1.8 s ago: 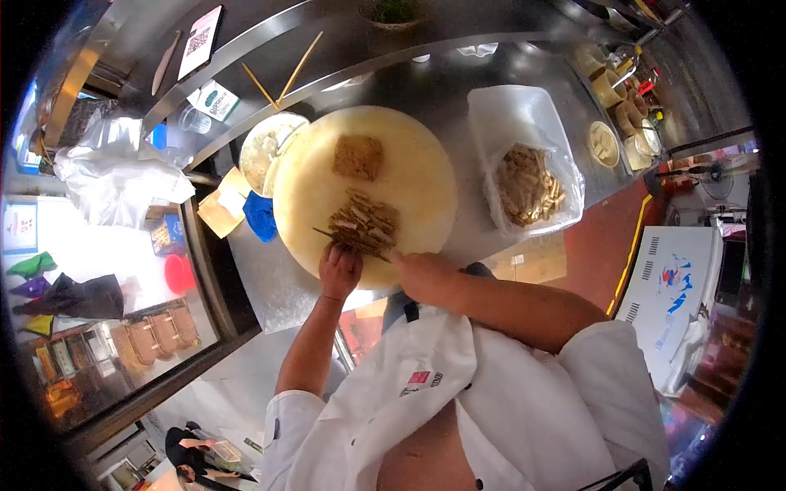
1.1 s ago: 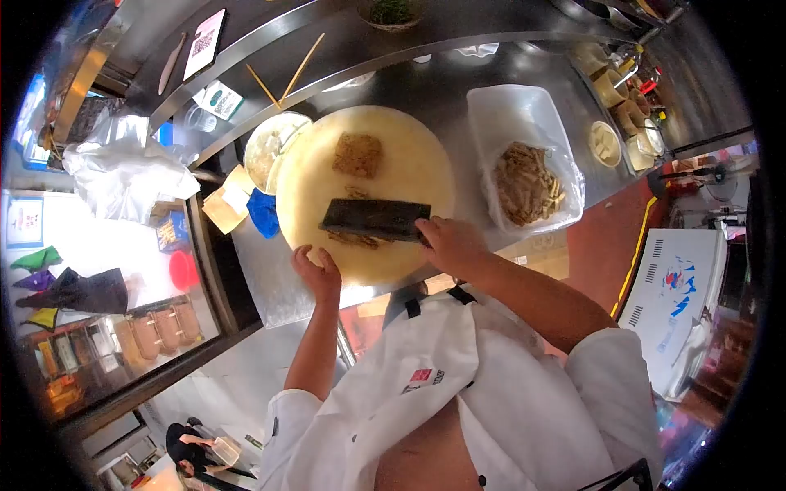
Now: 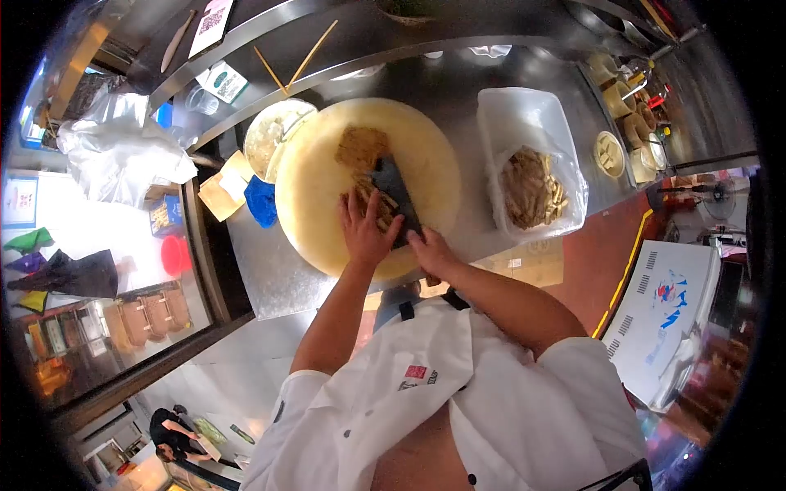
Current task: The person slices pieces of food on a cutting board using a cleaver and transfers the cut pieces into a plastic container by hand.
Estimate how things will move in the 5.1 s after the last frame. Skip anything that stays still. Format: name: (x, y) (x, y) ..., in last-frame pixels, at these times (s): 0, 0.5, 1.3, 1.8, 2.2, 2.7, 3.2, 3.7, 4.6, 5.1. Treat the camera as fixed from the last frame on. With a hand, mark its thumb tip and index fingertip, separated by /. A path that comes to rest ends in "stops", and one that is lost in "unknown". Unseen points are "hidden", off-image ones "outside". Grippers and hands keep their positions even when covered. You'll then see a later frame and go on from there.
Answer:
cleaver with dark blade: (394, 199) (373, 207) (580, 236) (579, 231) (475, 213) (445, 211) (353, 213) (358, 202) (422, 206) (379, 207)
bunch of brown tofu strips: (373, 206) (363, 214) (528, 181) hidden hidden hidden hidden hidden hidden hidden
square brown tofu piece: (362, 147) (362, 147) (362, 147) (362, 147) (345, 152) (348, 215) (356, 211) (357, 208) (366, 220) (368, 220)
left hand: (399, 219)/(373, 190) (383, 225)/(372, 207) (546, 188)/(533, 162) (399, 170)/(395, 147) (352, 174)/(332, 134) (345, 242)/(339, 205) (359, 232)/(357, 220) (358, 231)/(356, 221) (385, 237)/(345, 205) (376, 230)/(374, 215)
right hand: (408, 235)/(411, 237) (392, 254)/(391, 259) (577, 274)/(574, 273) (577, 276)/(577, 276) (489, 262)/(490, 262) (463, 251)/(470, 246) (405, 235)/(411, 230) (402, 224)/(409, 220) (445, 240)/(452, 237) (431, 237)/(433, 232)

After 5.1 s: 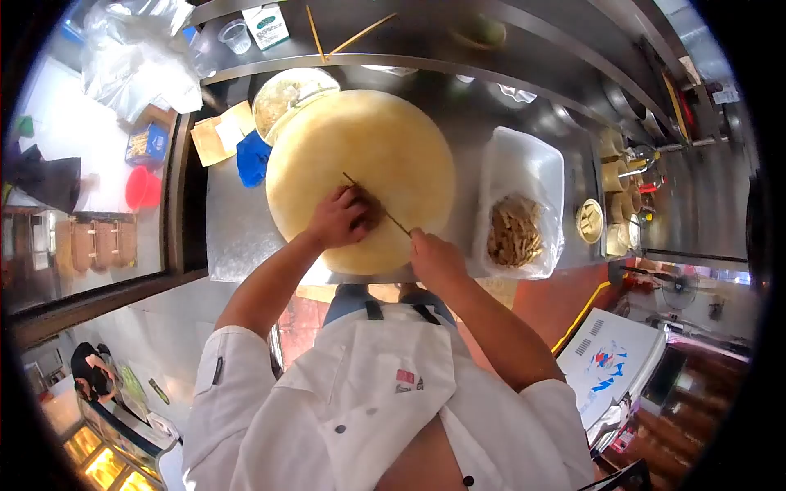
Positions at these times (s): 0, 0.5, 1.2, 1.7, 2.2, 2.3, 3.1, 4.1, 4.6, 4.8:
cleaver with dark blade: (375, 203) (363, 195) (371, 204) (357, 194) (361, 203) (353, 193) (347, 197) (340, 203) (334, 202) (345, 215)
left hand: (363, 224)/(366, 209) (364, 228)/(367, 210) (360, 225)/(363, 208) (361, 222)/(362, 209) (363, 221)/(360, 212) (354, 222)/(351, 214) (352, 225)/(353, 215) (346, 233)/(348, 219) (337, 234)/(337, 223) (338, 234)/(338, 226)
right hand: (416, 246)/(418, 242) (407, 242)/(407, 232) (401, 238)/(402, 232) (393, 236)/(394, 230) (397, 247)/(397, 242) (389, 240)/(389, 233) (384, 241)/(384, 235) (376, 247)/(378, 240) (370, 247)/(371, 240) (381, 260)/(381, 249)

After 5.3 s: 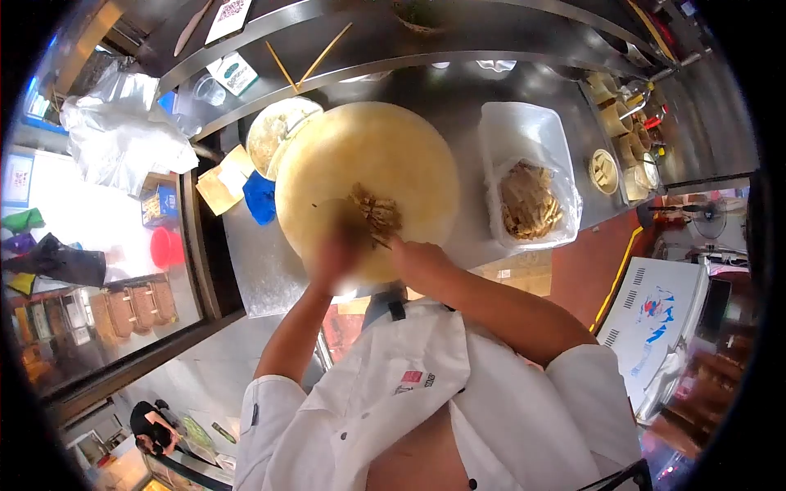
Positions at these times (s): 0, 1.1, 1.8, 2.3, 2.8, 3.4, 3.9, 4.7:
cleaver with dark blade: (354, 228) (347, 217) (435, 200) (361, 209) (470, 203) (600, 248) (600, 247) (593, 231)
square brown tofu piece: (371, 218) (366, 218) (370, 213) (357, 211) (472, 205) (546, 199) hidden hidden
left hand: (352, 246)/(351, 240) (348, 251)/(349, 246) (399, 227)/(357, 194) (376, 220)/(360, 199) (485, 224)/(481, 198) (564, 209)/(560, 187) (351, 195)/(345, 179) (486, 190)/(482, 184)
right hand: (399, 262)/(403, 253) (399, 251)/(402, 248) (441, 236)/(442, 239) (383, 246)/(379, 253) (482, 257)/(473, 261) (595, 282)/(592, 285) (593, 279)/(592, 284) (584, 268)/(581, 274)

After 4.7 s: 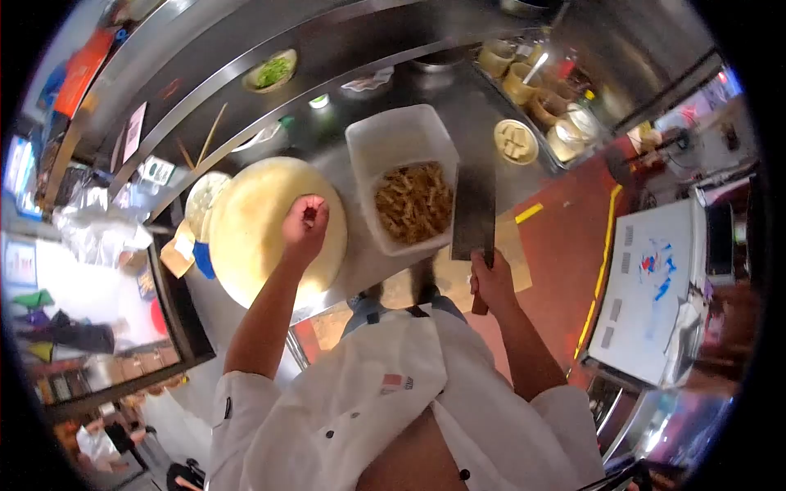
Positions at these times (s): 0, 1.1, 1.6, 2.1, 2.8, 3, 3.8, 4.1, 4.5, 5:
cleaver with dark blade: (474, 211) (281, 252) (302, 217) (289, 192) (281, 214) (265, 253) (307, 243) (279, 252) (336, 239) (341, 240)
left hand: (326, 209)/(323, 205) (286, 397)/(286, 396) (296, 416)/(301, 420) (329, 408)/(328, 410) (318, 392)/(320, 396) (325, 395)/(323, 398) (292, 383)/(292, 383) (258, 355)/(259, 355) (193, 226)/(191, 227) (188, 218)/(190, 220)
right hand: (473, 254)/(475, 261) (295, 280)/(305, 280) (313, 242)/(325, 242) (306, 208)/(317, 205) (302, 232)/(310, 222) (285, 266)/(292, 258) (313, 276)/(325, 275) (293, 279)/(306, 279) (345, 270)/(355, 274) (349, 270)/(359, 275)

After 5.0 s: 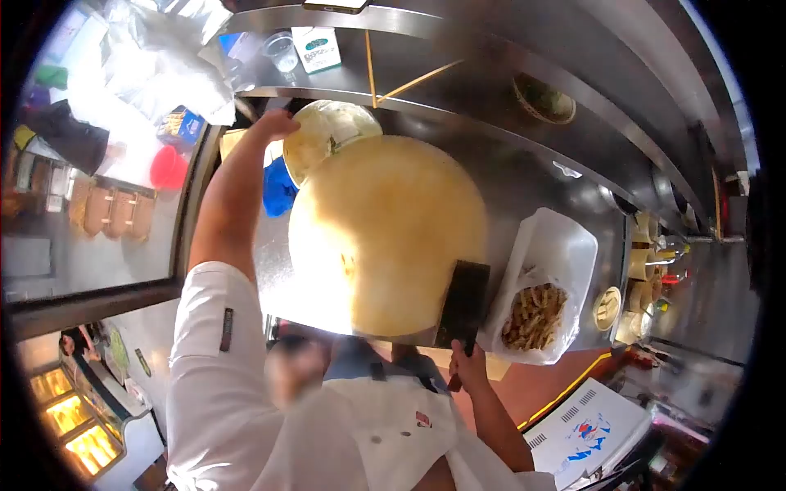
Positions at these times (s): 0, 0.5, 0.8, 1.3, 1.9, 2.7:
cleaver with dark blade: (463, 306) (429, 287) (358, 265) (460, 308) (376, 274) (348, 256)
round white scrap bowl: (329, 136) (238, 253) (239, 290) (269, 263) (273, 270) (270, 276)
left hand: (295, 128)/(292, 129) (213, 270)/(211, 264) (227, 314)/(213, 300) (259, 283)/(232, 266) (271, 287)/(239, 271) (285, 296)/(244, 282)
right hand: (453, 340)/(457, 349) (418, 322)/(423, 329) (351, 298)/(366, 298) (447, 337)/(445, 345) (366, 308)/(374, 308) (356, 295)/(367, 291)

